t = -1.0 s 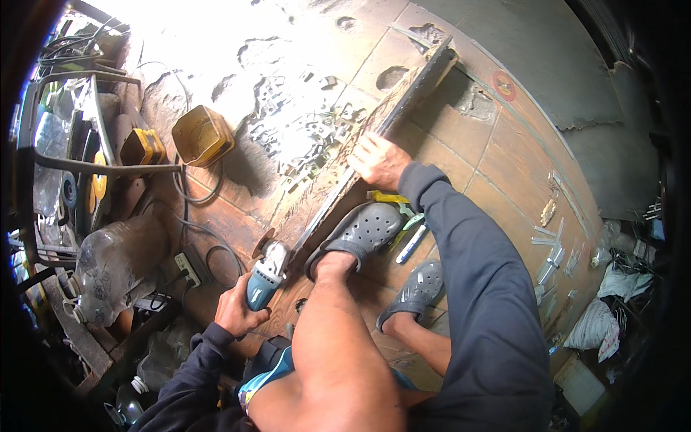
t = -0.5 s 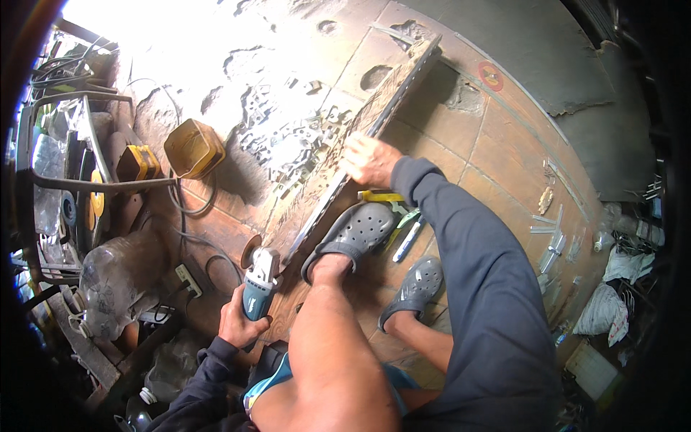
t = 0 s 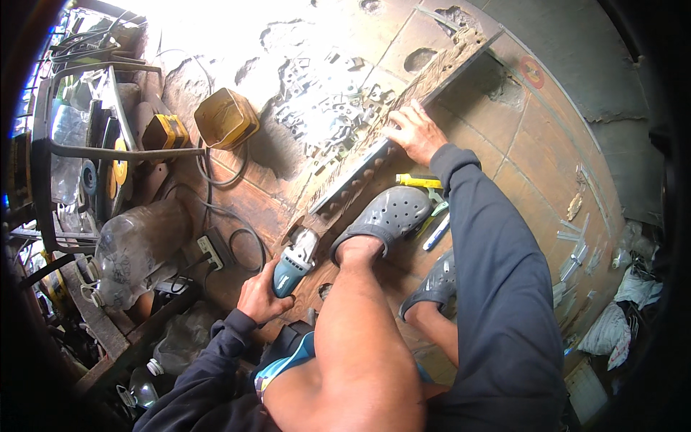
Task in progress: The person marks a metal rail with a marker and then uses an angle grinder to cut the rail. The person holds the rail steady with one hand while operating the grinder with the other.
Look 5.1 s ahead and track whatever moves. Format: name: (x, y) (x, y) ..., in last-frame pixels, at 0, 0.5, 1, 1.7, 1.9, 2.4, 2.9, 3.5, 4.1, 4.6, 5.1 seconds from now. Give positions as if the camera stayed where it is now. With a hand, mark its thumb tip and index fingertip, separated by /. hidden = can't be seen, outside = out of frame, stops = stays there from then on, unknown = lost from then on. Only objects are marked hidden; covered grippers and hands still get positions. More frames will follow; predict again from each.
left hand: (290, 300)/(278, 260) (290, 297)/(280, 258) (288, 295)/(281, 257) (288, 294)/(281, 256) (287, 293)/(281, 256) (289, 293)/(281, 252) (288, 293)/(279, 251) (290, 289)/(280, 247) stops

